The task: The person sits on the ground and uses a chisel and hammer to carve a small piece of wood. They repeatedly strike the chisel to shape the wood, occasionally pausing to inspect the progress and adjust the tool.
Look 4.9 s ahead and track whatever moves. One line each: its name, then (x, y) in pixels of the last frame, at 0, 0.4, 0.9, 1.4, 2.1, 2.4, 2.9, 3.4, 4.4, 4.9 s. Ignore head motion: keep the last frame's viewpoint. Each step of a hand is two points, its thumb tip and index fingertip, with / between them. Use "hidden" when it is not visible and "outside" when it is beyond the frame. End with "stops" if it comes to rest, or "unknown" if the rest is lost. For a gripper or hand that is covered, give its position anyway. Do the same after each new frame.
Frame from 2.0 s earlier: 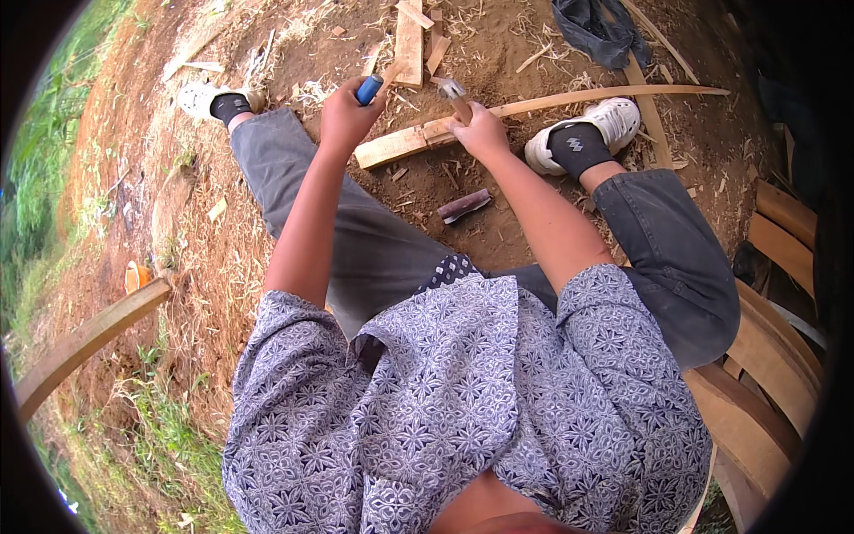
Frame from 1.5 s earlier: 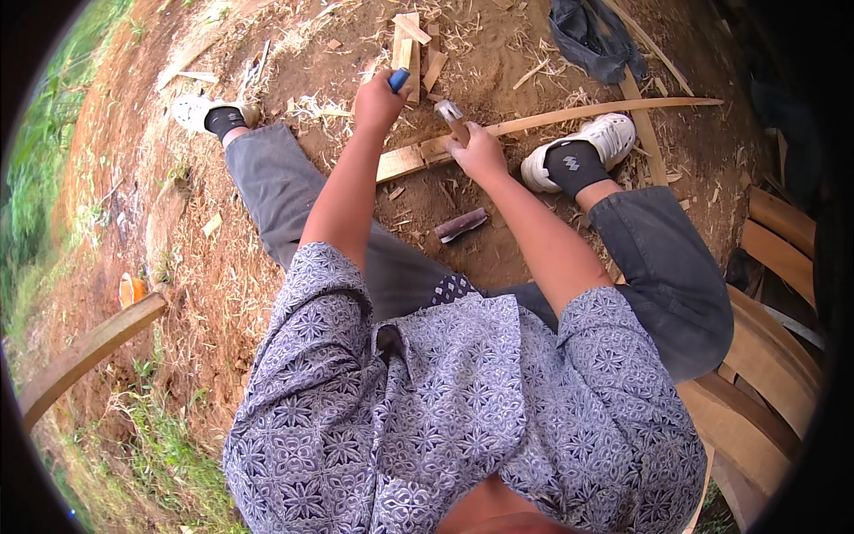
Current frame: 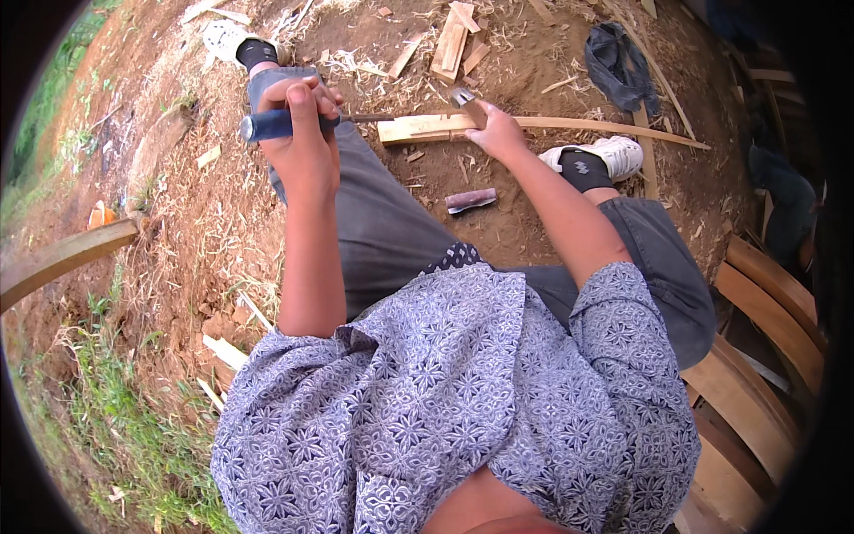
blue-handled chisel: (310, 123) (400, 109) (388, 119) (361, 112) (421, 32) (438, 55) (419, 55) (426, 62) (435, 71) (453, 82)
claw hammer with wooden handle: (476, 115) (542, 100) (531, 106) (505, 107) (512, 111) (506, 112) (503, 118) (515, 124) (523, 127) (529, 130)
long curved wooden strip: (540, 123) (540, 124) (547, 124) (544, 130) (544, 132) (545, 130) (548, 129) (551, 128) (551, 128) (560, 129)
left hand: (294, 87)/(306, 86) (429, 84)/(425, 74) (421, 125)/(425, 121) (395, 122)/(399, 121) (456, 40)/(440, 49) (456, 15)/(452, 37) (437, 15)/(433, 35) (444, 25)/(438, 45) (455, 45)/(446, 68) (484, 63)/(471, 81)
right hand: (471, 131)/(480, 102) (528, 116)/(544, 100) (521, 130)/(533, 116) (501, 129)/(511, 118) (496, 132)/(506, 124) (496, 135)/(506, 122) (499, 135)/(503, 114) (521, 129)/(515, 119) (525, 128)/(517, 119) (531, 128)/(521, 120)

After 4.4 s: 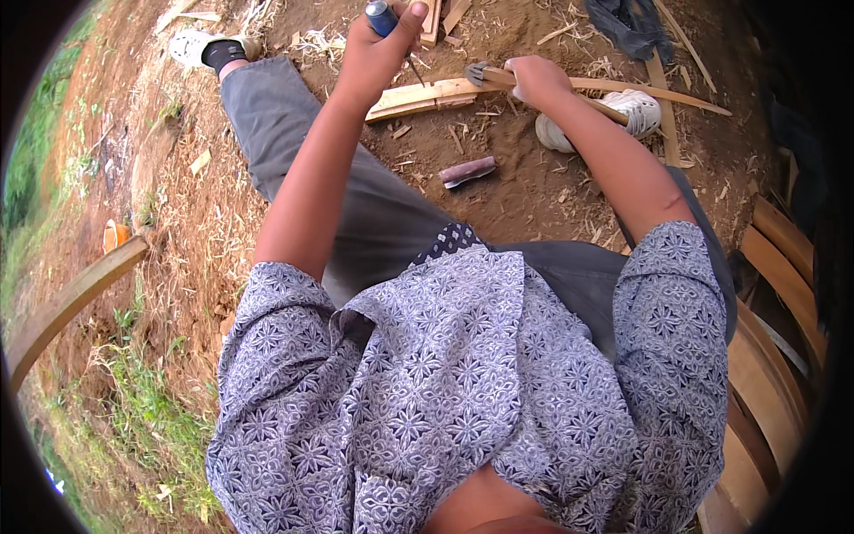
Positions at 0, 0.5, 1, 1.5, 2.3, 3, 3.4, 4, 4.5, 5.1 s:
blue-handled chisel: (398, 41) (421, 50) (423, 46) (426, 46) (421, 48) (424, 50) (428, 48) (448, 39) stops
claw hammer with wooden handle: (520, 84) (528, 87) (527, 87) (527, 86) (527, 85) (519, 85) (521, 85) (547, 43) (547, 56) (628, 28)
long curved wooden strip: (552, 83) (565, 84) (568, 84) (569, 84) (571, 83) (568, 82) (570, 82) (556, 99) stops
left hand: (415, 8)/(410, 36) (453, 23)/(443, 44) (455, 23)/(441, 45) (458, 25)/(442, 46) (447, 24)/(440, 35) (451, 24)/(442, 40) (455, 23)/(445, 42) (490, 39)/(468, 53) stops
right hand: (523, 85)/(513, 75) (529, 85)/(518, 76) (525, 90)/(517, 73) (528, 88)/(516, 75) (523, 89)/(517, 75) (517, 88)/(511, 75) (515, 90)/(511, 75) (532, 49)/(538, 41) (532, 44)/(535, 30) outside

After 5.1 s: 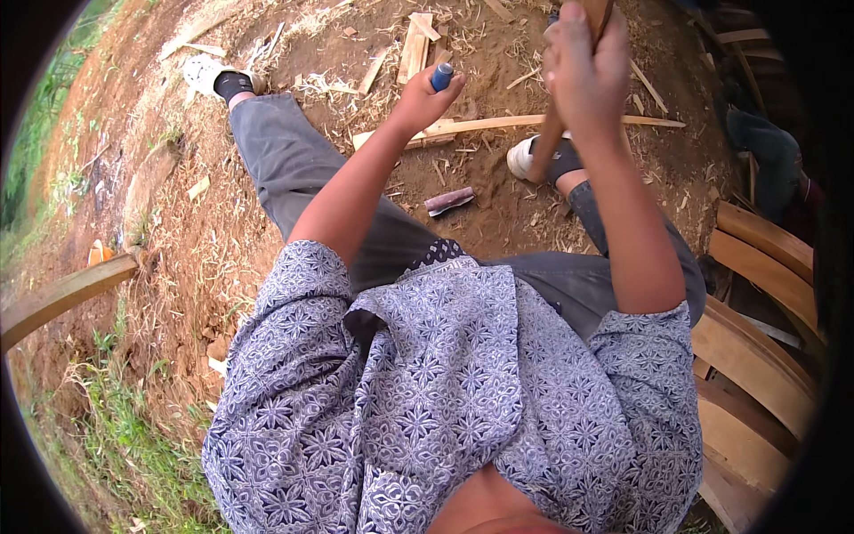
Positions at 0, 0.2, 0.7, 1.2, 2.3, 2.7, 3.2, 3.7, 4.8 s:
blue-handled chisel: (439, 81) (432, 80) (444, 85) (437, 75) (436, 82) (439, 82) (442, 83) (459, 87) (443, 86)
claw hammer with wooden handle: (576, 60) (522, 66) (507, 86) (494, 122) (467, 139) (468, 139) (468, 138) (540, 116) (531, 79)
left hand: (470, 79)/(455, 91) (465, 78)/(449, 89) (473, 85)/(457, 94) (463, 73)/(451, 84) (468, 80)/(449, 91) (471, 81)/(450, 91) (472, 82)/(455, 92) (484, 90)/(466, 95) (469, 89)/(450, 95)
right hand: (529, 33)/(528, 35) (513, 52)/(519, 39) (497, 66)/(503, 60) (484, 114)/(489, 115) (461, 143)/(472, 141) (462, 144)/(473, 141) (462, 144)/(473, 141) (520, 78)/(519, 97) (510, 57)/(518, 55)

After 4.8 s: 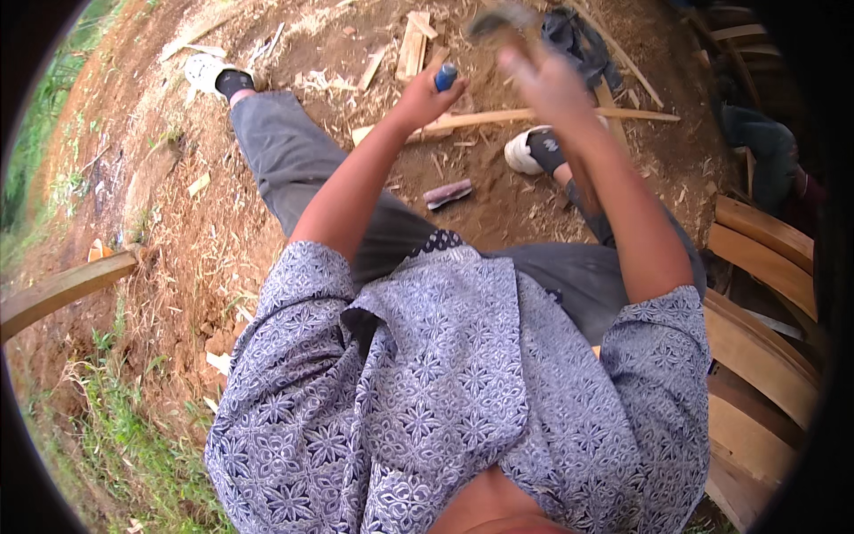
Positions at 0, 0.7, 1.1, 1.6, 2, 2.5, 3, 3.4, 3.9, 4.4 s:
blue-handled chisel: (443, 81) (455, 78) (443, 79) (449, 78) (455, 82) (425, 80) (419, 79) (438, 94) (435, 95) (443, 97)
claw hammer with wooden handle: (531, 73) (540, 86) (536, 71) (514, 70) (506, 93) (477, 144) (475, 142) (473, 139) (474, 139) (505, 105)
left hand: (469, 85)/(450, 91) (479, 86)/(463, 90) (474, 85)/(457, 90) (477, 80)/(459, 86) (483, 85)/(466, 90) (447, 57)/(436, 72) (445, 64)/(433, 81) (468, 93)/(447, 102) (465, 93)/(449, 104) (470, 99)/(455, 105)
right hand: (509, 51)/(518, 49) (518, 41)/(514, 45) (498, 55)/(505, 68) (490, 58)/(496, 61) (494, 75)/(498, 80) (465, 143)/(475, 140) (464, 141)/(472, 139) (463, 141)/(469, 137) (463, 137)/(470, 137) (494, 91)/(499, 94)

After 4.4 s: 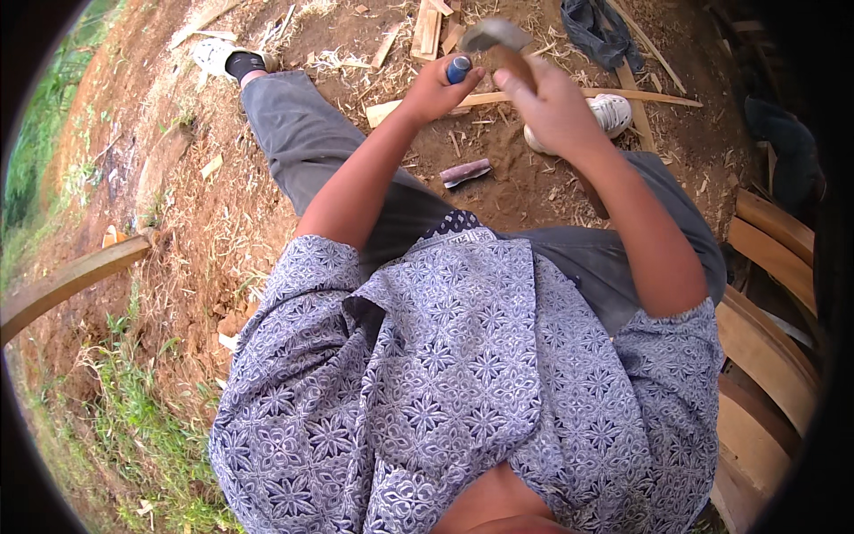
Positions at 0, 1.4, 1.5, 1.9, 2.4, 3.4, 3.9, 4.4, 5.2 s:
blue-handled chisel: (456, 72) (453, 75) (457, 73) (457, 78) (460, 68) (465, 72) (465, 66) (438, 58) (350, 64)
claw hammer with wooden handle: (520, 77) (522, 78) (564, 74) (524, 89) (525, 85) (531, 79) (534, 82) (485, 112) (489, 118)
left hand: (484, 74)/(469, 80) (483, 74)/(472, 78) (483, 76)/(471, 79) (485, 79)/(471, 83) (488, 73)/(473, 79) (492, 77)/(480, 80) (493, 72)/(479, 76) (457, 28)/(450, 39) (389, 52)/(372, 49)
right hand: (508, 63)/(514, 67) (506, 75)/(513, 87) (514, 67)/(514, 76) (521, 75)/(523, 87) (514, 69)/(520, 74) (527, 69)/(526, 77) (511, 76)/(521, 83) (473, 110)/(480, 116) (473, 115)/(481, 117)

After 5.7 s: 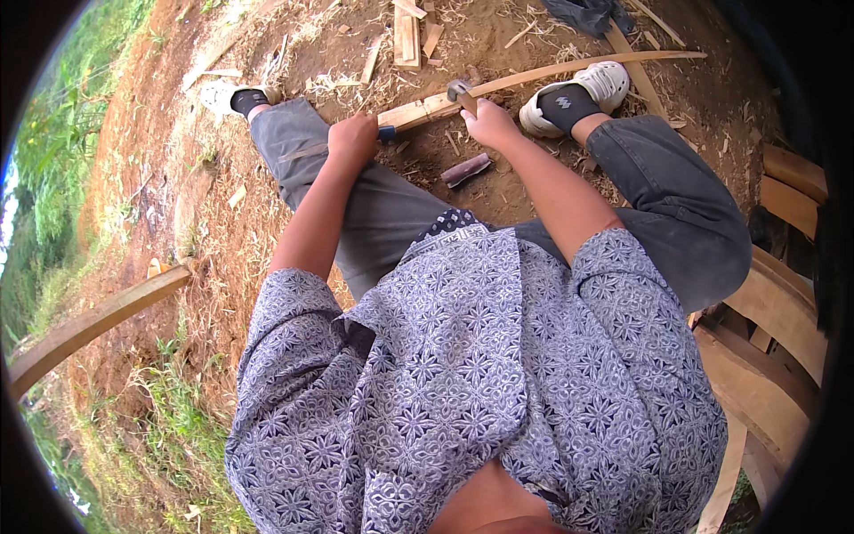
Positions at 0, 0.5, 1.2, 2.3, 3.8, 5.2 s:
blue-handled chisel: (340, 143) (352, 114) (379, 46) (376, 114) (386, 64) (361, 91)
claw hammer with wooden handle: (471, 107) (469, 108) (477, 116) (516, 110) (520, 111) (512, 130)
small wood offcut: hidden (429, 86) (397, 21) (403, 39) stops
left hand: (376, 140)/(366, 131) (397, 99)/(383, 85) (398, 48)/(375, 50) (412, 120)/(412, 109) (407, 40)/(407, 51) (349, 54)/(355, 75)
right hand: (463, 113)/(474, 110) (462, 115)/(474, 113) (466, 119)/(476, 118) (497, 75)/(500, 94) (501, 93)/(509, 108) (508, 76)/(509, 91)

